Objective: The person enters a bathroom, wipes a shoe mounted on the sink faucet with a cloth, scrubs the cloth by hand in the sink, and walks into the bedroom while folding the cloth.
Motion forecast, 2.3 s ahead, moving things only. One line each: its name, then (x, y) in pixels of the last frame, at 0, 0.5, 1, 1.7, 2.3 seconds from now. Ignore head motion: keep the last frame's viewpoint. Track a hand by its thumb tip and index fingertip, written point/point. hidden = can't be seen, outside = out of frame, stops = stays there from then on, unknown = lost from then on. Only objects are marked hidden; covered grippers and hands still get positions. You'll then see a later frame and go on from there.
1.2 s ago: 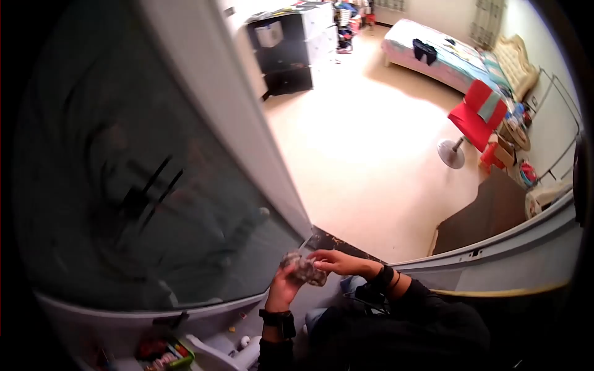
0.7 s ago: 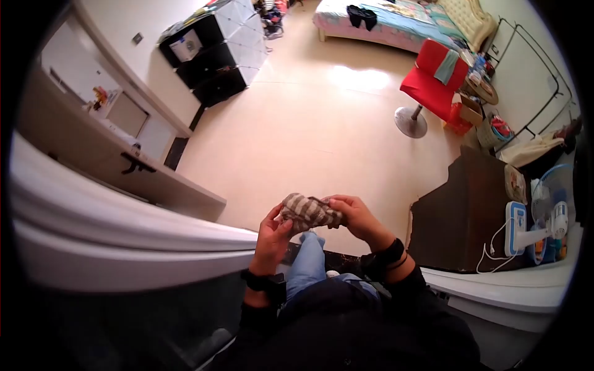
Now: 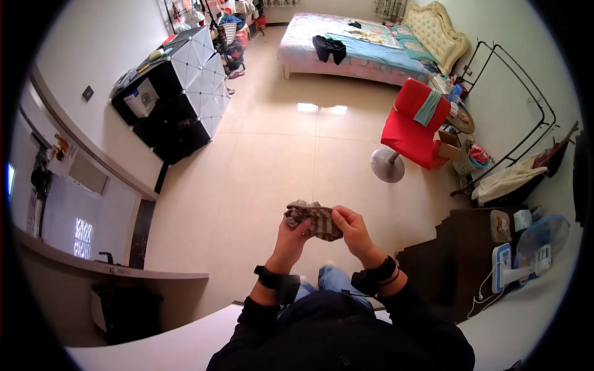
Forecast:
brown checkered cloth: (314, 220) (325, 133) (294, 85) (273, 34) (258, 43)
left hand: (308, 219)/(310, 207) (289, 149)/(287, 145) (268, 128)/(265, 124) (267, 48)/(268, 47) (253, 36)/(253, 37)
right hand: (337, 211)/(327, 213) (356, 103)/(348, 104) (311, 54)/(304, 55) (282, 17)/(277, 18) (265, 42)/(257, 49)

